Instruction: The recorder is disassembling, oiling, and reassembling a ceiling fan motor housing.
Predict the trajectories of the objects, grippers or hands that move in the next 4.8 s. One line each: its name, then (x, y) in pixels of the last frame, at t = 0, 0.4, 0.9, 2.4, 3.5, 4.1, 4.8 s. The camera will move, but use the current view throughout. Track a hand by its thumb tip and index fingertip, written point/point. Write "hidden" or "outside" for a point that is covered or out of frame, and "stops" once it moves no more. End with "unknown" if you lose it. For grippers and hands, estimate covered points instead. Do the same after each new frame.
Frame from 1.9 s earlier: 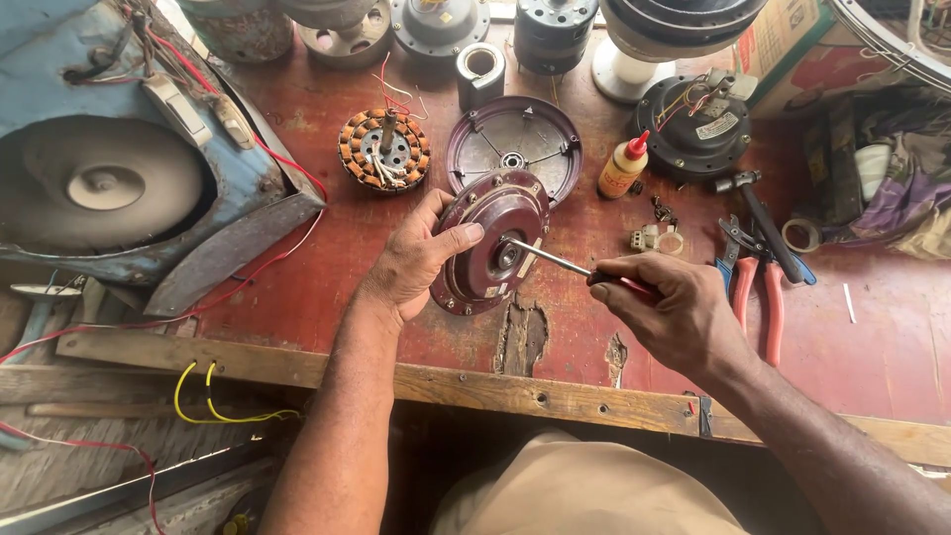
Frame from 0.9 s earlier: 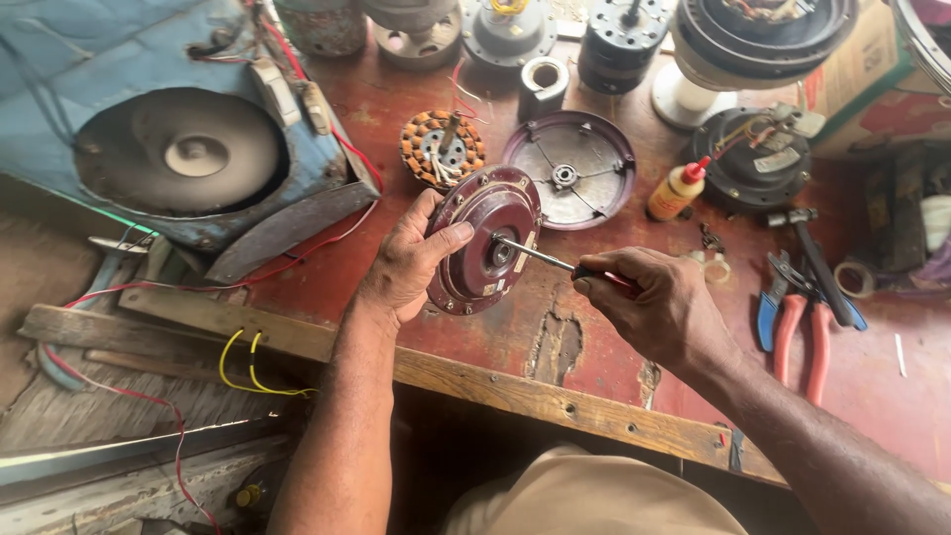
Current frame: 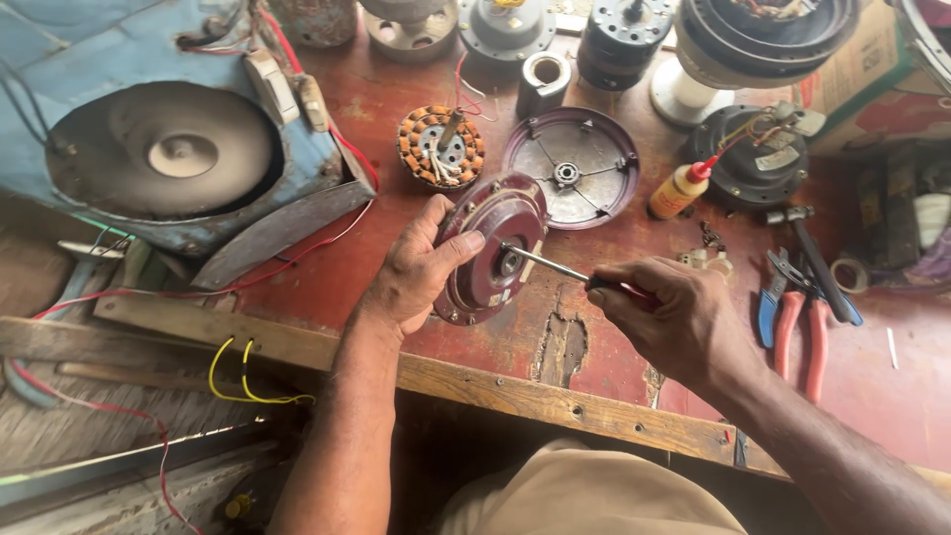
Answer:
maroon fan motor cover with stickers: (492, 250) (587, 256) (618, 242) (594, 249) (592, 265) (585, 266) (580, 271)
red-handled screwdriver: (590, 281) (684, 306) (710, 292) (694, 263) (640, 217) hidden hidden
left hand: (478, 238)/(475, 222) (583, 239)/(585, 224) (614, 225)/(615, 211) (586, 215)/(581, 192) (549, 233)/(549, 221) (549, 239)/(565, 214) (548, 237)/(568, 217)
right hand: (598, 301)/(598, 280) (687, 324)/(694, 308) (715, 308)/(720, 293) (711, 277)/(727, 252) (639, 210)/(660, 204) (610, 235)/(624, 223) (592, 242)/(599, 236)

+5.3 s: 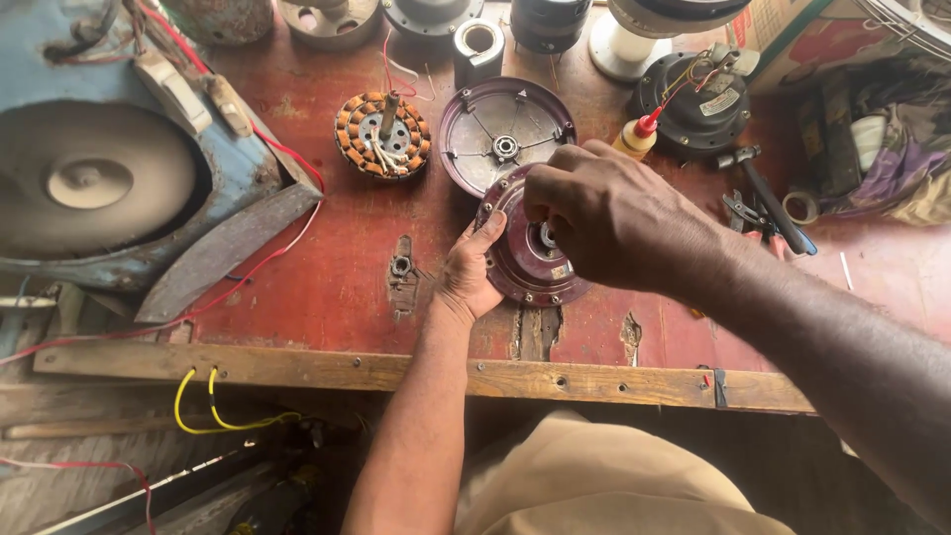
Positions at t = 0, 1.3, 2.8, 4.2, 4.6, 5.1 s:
maroon fan motor cover with stickers: (528, 238) (533, 238) (538, 235) (552, 228) (554, 226) (537, 224)
red-handled screwdriver: hidden hidden hidden (703, 183) (656, 197) (673, 168)
left hand: (502, 211)/(520, 189) (511, 208)/(532, 191) (511, 205)/(540, 200) stops
right hand: (535, 212)/(539, 203) (555, 194)/(563, 170) (562, 188)/(566, 174) (723, 219)/(733, 224) (641, 230)/(651, 226) (546, 224)/(547, 210)

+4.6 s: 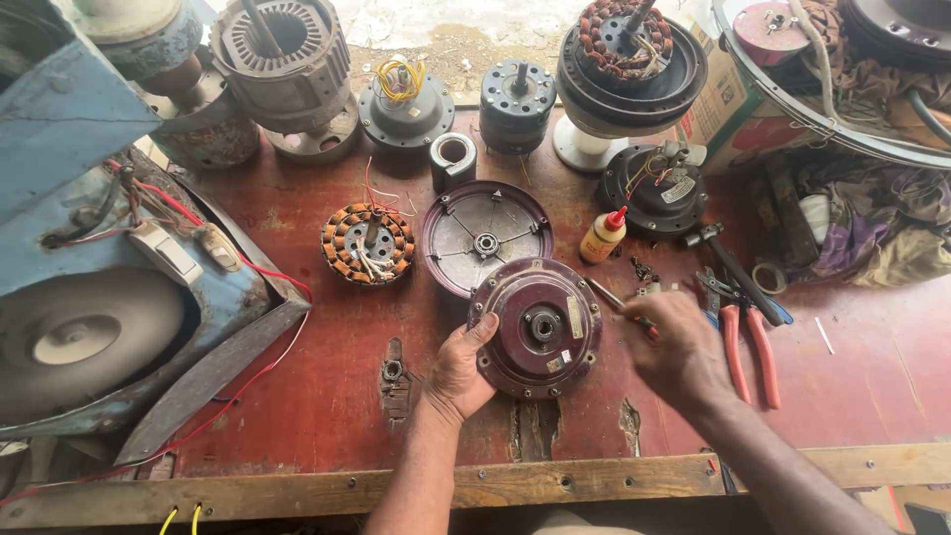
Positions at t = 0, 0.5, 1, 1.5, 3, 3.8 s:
left hand: (490, 314)/(514, 303) (489, 315)/(515, 305) (489, 314)/(516, 305) (486, 311)/(517, 300) (487, 318)/(514, 307) (471, 301)/(510, 291)
right hand: (618, 323)/(626, 319) (528, 327)/(527, 316) (546, 305)/(547, 298) (623, 327)/(616, 331) (649, 330)/(666, 316) (619, 331)/(620, 312)

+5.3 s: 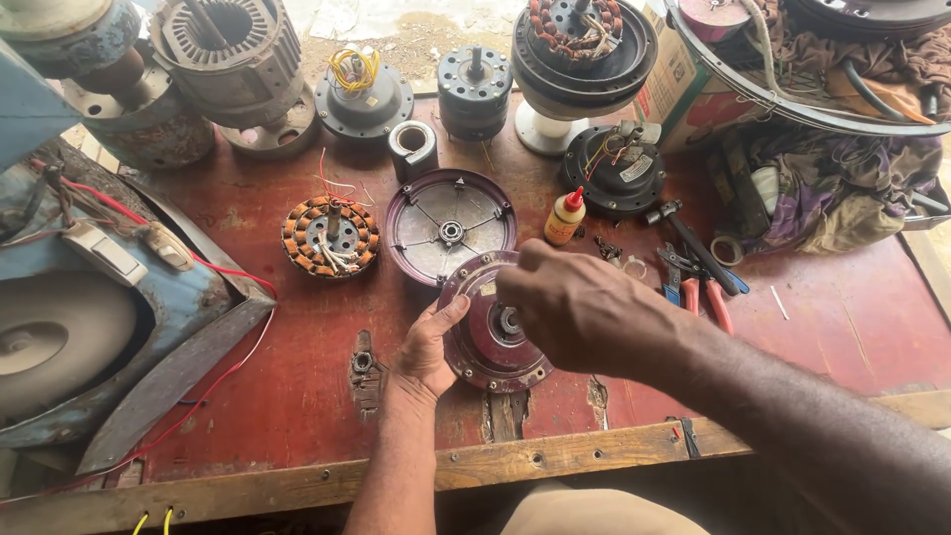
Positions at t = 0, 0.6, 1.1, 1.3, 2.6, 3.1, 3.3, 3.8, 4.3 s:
red-handled screwdriver: hidden (514, 290) (512, 291) (512, 292) (623, 286) (610, 295) stops
right hand: (522, 299)/(523, 300) (514, 305)/(527, 287) (518, 308)/(516, 300) (512, 303)/(521, 290) (639, 295)/(637, 283) (535, 306)/(537, 296) (499, 307)/(501, 289) (516, 288)/(515, 278) (575, 296)/(577, 291)

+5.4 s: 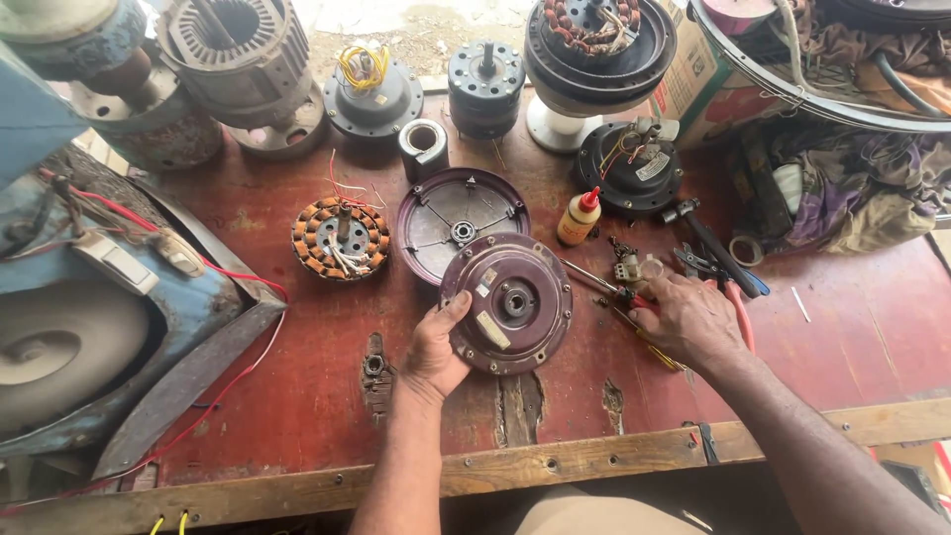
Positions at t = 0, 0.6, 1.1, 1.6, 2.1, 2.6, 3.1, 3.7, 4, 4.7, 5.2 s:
maroon fan motor cover with stickers: (507, 303) (502, 301) (496, 301) (498, 288) (500, 285) (503, 288) (506, 297) stops
red-handled screwdriver: (626, 296) (599, 290) (495, 192) (466, 143) (440, 142) (533, 203) (582, 300) (573, 308) (567, 305) (545, 301) (537, 313)
hollow metal cylinder: (423, 149) (423, 149) (423, 149) (423, 149) (385, 153) stops
left hand: (466, 293)/(489, 277) (458, 293)/(479, 276) (454, 293)/(476, 277) (454, 281)/(479, 268) (457, 274)/(482, 263) (459, 275)/(482, 263) (462, 290)/(480, 275) stops
right hand: (636, 309)/(642, 287) (613, 303)/(616, 274) (505, 199)/(507, 190) (474, 154)/(475, 153) (448, 159)/(450, 156) (546, 223)/(545, 204) (593, 309)/(589, 287) (583, 305)/(580, 286) (579, 299)/(572, 283) (551, 277)/(555, 255) (553, 279)/(549, 268)

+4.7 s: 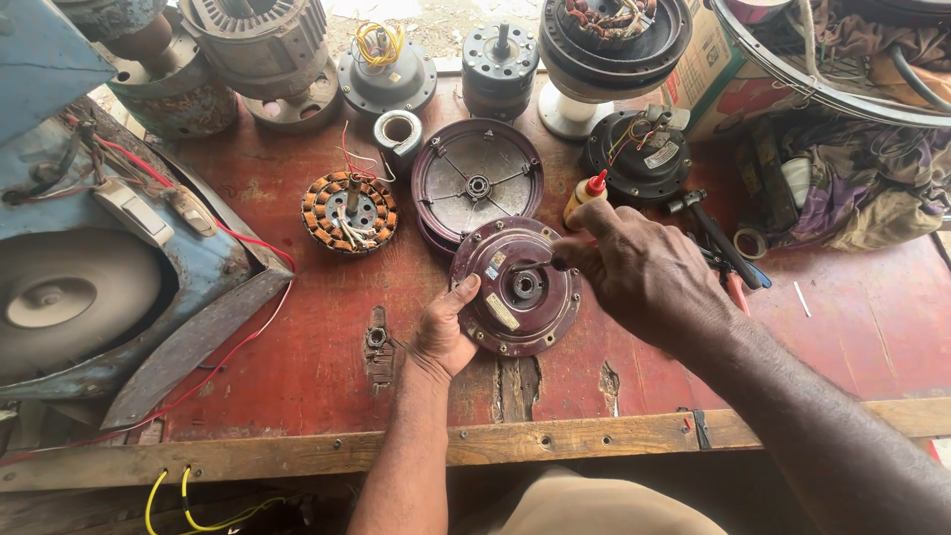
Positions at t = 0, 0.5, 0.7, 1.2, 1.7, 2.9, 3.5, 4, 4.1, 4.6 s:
maroon fan motor cover with stickers: (516, 287) (515, 287) (515, 288) (514, 288) (518, 289) (517, 290) (499, 293) (562, 306) (554, 309) (521, 299)
red-handled screwdriver: (560, 263) (551, 259) (558, 255) (558, 269) (656, 292) (570, 266) stops
left hand: (474, 277)/(495, 263) (474, 276)/(496, 264) (473, 276)/(496, 263) (473, 275)/(495, 261) (475, 278)/(497, 263) (477, 278)/(499, 265) (459, 278)/(492, 268) (530, 349)/(550, 316) (509, 346)/(554, 330) (465, 278)/(466, 257)
right hand: (564, 262)/(568, 241) (566, 263)/(562, 252) (562, 250)/(565, 244) (592, 275)/(582, 274) (673, 298)/(675, 284) (604, 294)/(605, 289) (505, 312)/(529, 228) (610, 254)/(580, 263) (598, 279)/(580, 260) (580, 295)/(585, 248)

